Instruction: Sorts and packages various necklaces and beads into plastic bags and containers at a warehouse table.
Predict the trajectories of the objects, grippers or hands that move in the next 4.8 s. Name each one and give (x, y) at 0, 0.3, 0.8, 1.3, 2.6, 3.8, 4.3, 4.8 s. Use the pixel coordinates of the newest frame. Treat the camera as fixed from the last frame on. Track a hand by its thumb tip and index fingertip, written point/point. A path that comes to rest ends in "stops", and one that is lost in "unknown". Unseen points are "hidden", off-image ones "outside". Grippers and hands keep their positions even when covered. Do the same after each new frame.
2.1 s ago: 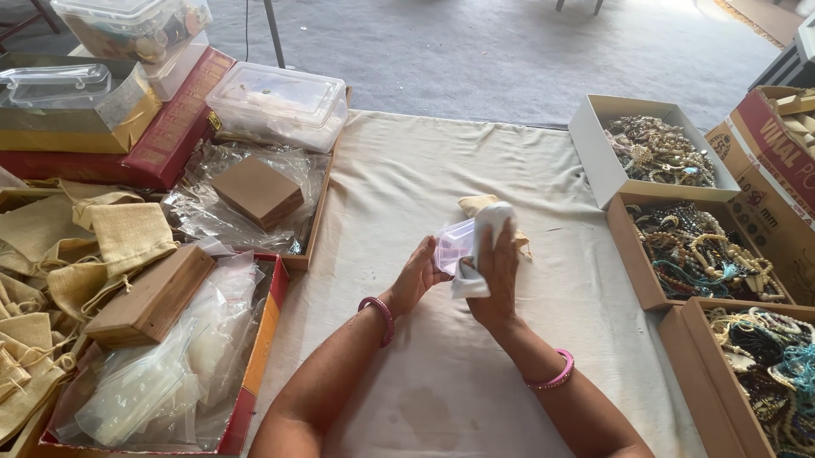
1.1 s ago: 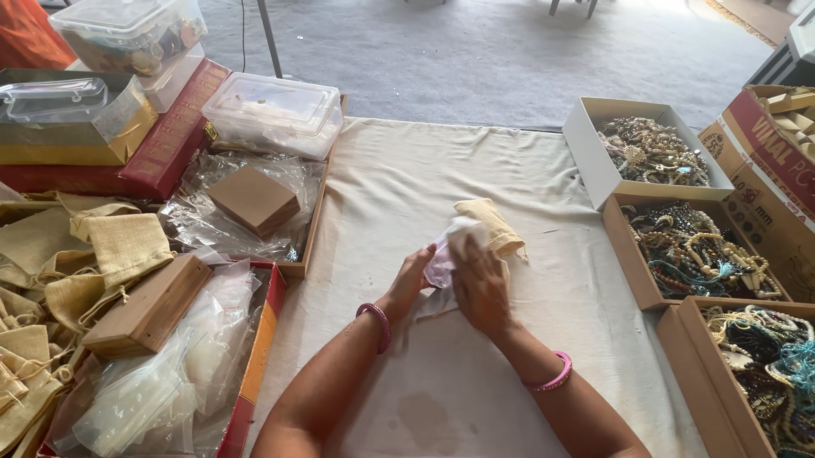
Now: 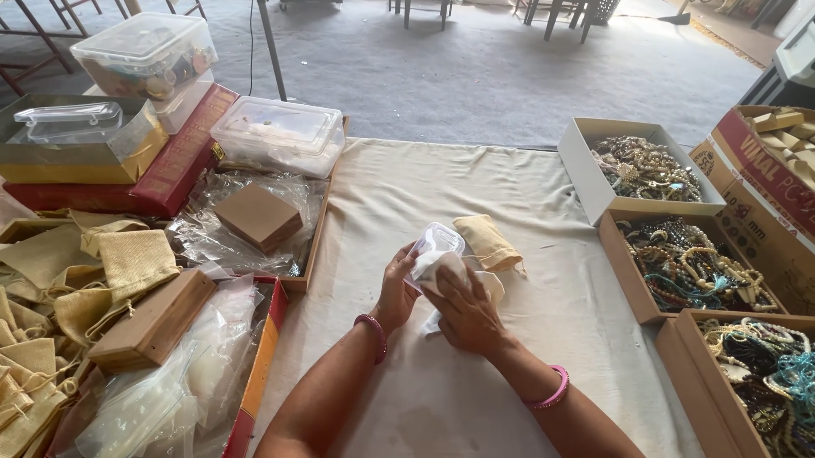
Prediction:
small clear plastic hinged box: (434, 251) (441, 266) (431, 271) (443, 248) (443, 271) (454, 264) (451, 266) (439, 276)
white wiping cloth: (446, 277) (467, 266) (461, 268) (469, 285) (471, 262) (466, 275) (469, 276) (468, 266)
left hand: (412, 251)/(423, 241) (423, 258)/(437, 251) (420, 258)/(435, 252) (428, 261)/(427, 236) (439, 290)/(433, 236) (436, 291)/(424, 231) (440, 292)/(429, 232) (443, 297)/(424, 230)
right hand: (443, 312)/(425, 283) (462, 292)/(464, 251) (455, 286)/(442, 265) (448, 293)/(430, 272) (473, 282)/(459, 257) (449, 297)/(428, 278) (455, 292)/(440, 286) (465, 288)/(451, 264)

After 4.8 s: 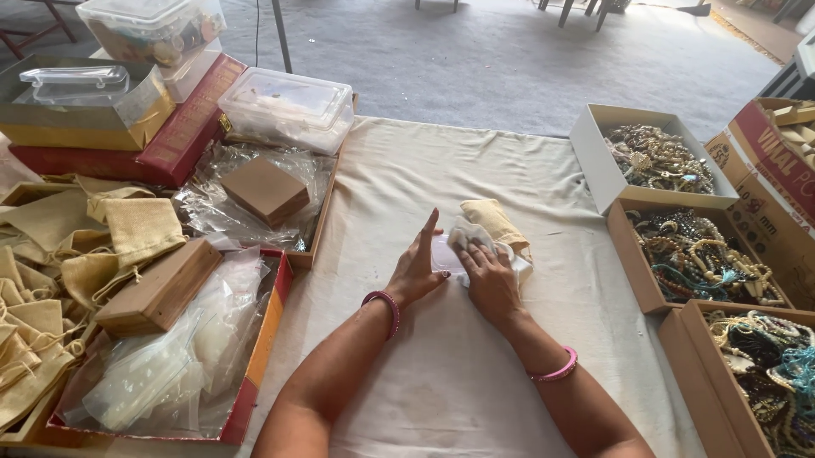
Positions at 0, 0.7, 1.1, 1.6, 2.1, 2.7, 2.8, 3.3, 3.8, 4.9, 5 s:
small clear plastic hinged box: (447, 254) (449, 263) (448, 268) (452, 275) (454, 285) (468, 279) (466, 279) (458, 274) (457, 258) (453, 249) (454, 251)
white wiping cloth: (476, 246) (480, 258) (484, 247) (501, 245) (505, 263) (497, 260) (495, 259) (489, 257) (504, 256) (622, 263) (609, 262)
left hand: (450, 275)/(433, 207) (447, 273)/(443, 212) (451, 274)/(442, 211) (450, 274)/(441, 210) (451, 276)/(433, 210) (454, 277)/(437, 211) (453, 278)/(437, 211) (452, 276)/(439, 212) (451, 276)/(444, 210) (452, 265)/(445, 225) (455, 253)/(445, 228)
right hand: (472, 268)/(459, 243) (458, 274)/(440, 261) (475, 263)/(460, 241) (490, 252)/(480, 240) (475, 264)/(468, 265) (470, 271)/(449, 255) (467, 273)/(448, 256) (463, 272)/(442, 256) (474, 265)/(465, 258) (570, 225)/(583, 211) (527, 223)/(546, 200)

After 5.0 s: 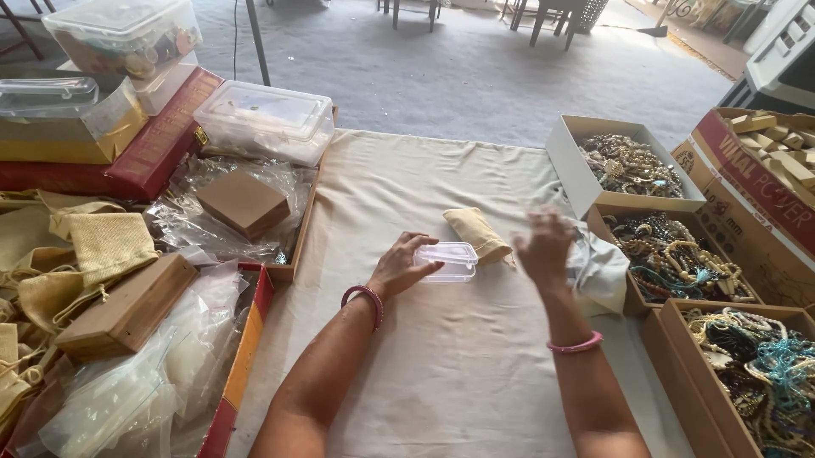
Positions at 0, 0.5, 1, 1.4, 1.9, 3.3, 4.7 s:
small clear plastic hinged box: (446, 261) (427, 251) (437, 248) stops
beige drawstring pouch: (478, 234) (476, 227) (489, 226) (499, 225) (455, 269) (447, 280) (452, 258)
left hand: (444, 265)/(434, 240) (402, 227)/(395, 233) (419, 248)/(408, 217) (417, 255)/(420, 220) (456, 271)/(450, 241) (438, 263)/(443, 268) (427, 264)/(431, 235)
right hand: (514, 233)/(533, 210) (476, 239)/(506, 226) (508, 226)/(514, 220) (529, 225)/(538, 222) (466, 254)/(465, 246) (465, 269)/(456, 261) (463, 255)/(464, 232)

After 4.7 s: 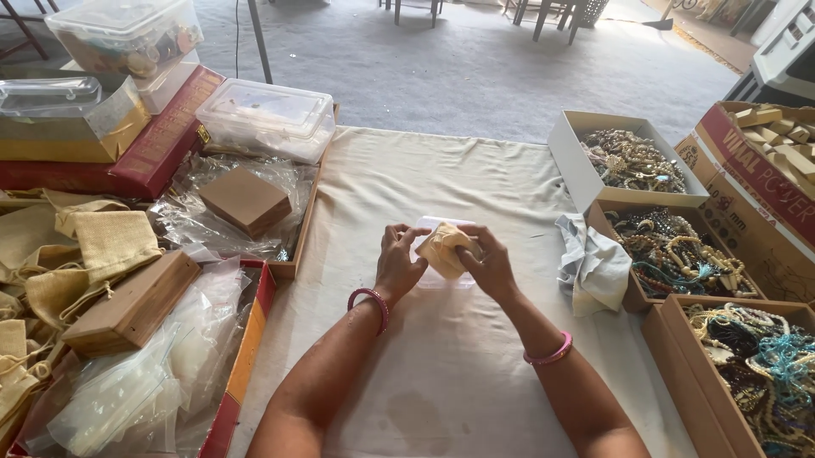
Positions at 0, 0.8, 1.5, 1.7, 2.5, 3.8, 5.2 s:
beige drawstring pouch: (446, 251) (444, 254) (448, 258) (445, 261) (443, 253) (449, 276) (450, 273)
left hand: (423, 258)/(427, 230) (452, 264)/(439, 243) (457, 282)/(448, 244) (457, 286)/(450, 246) (453, 276)/(445, 254) (439, 270)/(447, 265) (435, 277)/(435, 262)
right hand: (458, 249)/(459, 227) (452, 252)/(465, 229) (449, 267)/(463, 249) (445, 283)/(444, 270) (452, 255)/(473, 227) (474, 256)/(454, 261) (467, 288)/(461, 269)

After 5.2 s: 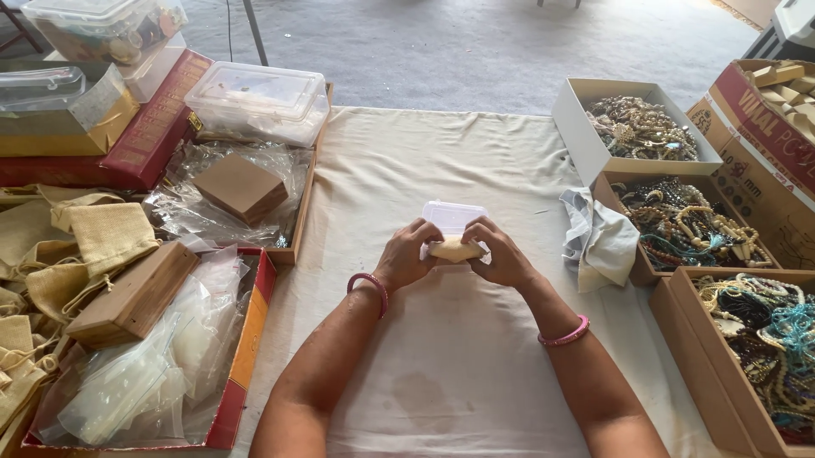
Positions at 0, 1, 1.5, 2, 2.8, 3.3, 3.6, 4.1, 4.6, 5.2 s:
left hand: (438, 254)/(438, 239) (433, 250)/(442, 243) (454, 282)/(444, 253) (459, 285)/(451, 229) (456, 276)/(447, 216) (458, 278)/(440, 241) (456, 278)/(444, 240) (454, 277)/(442, 234) (453, 274)/(445, 244) (449, 266)/(446, 236)
right hand: (472, 264)/(464, 245) (477, 251)/(467, 246) (454, 261)/(460, 224) (455, 277)/(461, 220) (453, 260)/(475, 237) (477, 229)/(485, 239) (464, 278)/(457, 231) (457, 262)/(457, 242) (456, 283)/(458, 247) (451, 267)/(460, 236)

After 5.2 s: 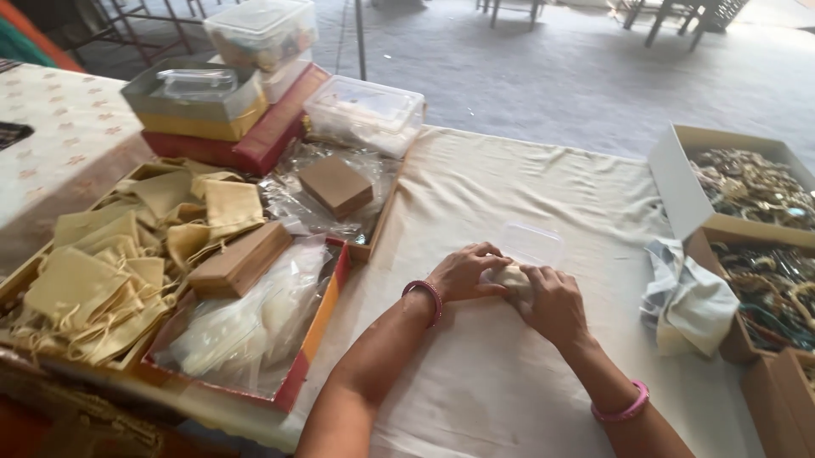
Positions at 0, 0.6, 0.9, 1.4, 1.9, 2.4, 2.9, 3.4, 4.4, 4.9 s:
small clear plastic hinged box: (525, 254) (521, 256) (522, 259) (522, 259) (526, 256) (527, 250) (524, 251) (519, 275) stops
left hand: (508, 293)/(510, 264) (504, 293)/(501, 268) (501, 297)/(506, 267) (510, 304)/(511, 263) (508, 294)/(511, 261) (511, 279)/(504, 262) (497, 261)/(498, 259) (515, 279)/(504, 229) (515, 284)/(516, 259) (514, 283)/(512, 257)
right hand: (510, 295)/(524, 266) (523, 294)/(523, 276) (514, 295)/(523, 279) (534, 295)/(533, 278) (535, 289)/(542, 272) (521, 281)/(516, 264) (512, 280)/(512, 259) (573, 259)/(551, 253) (529, 288)/(534, 261) (530, 286)/(534, 259)

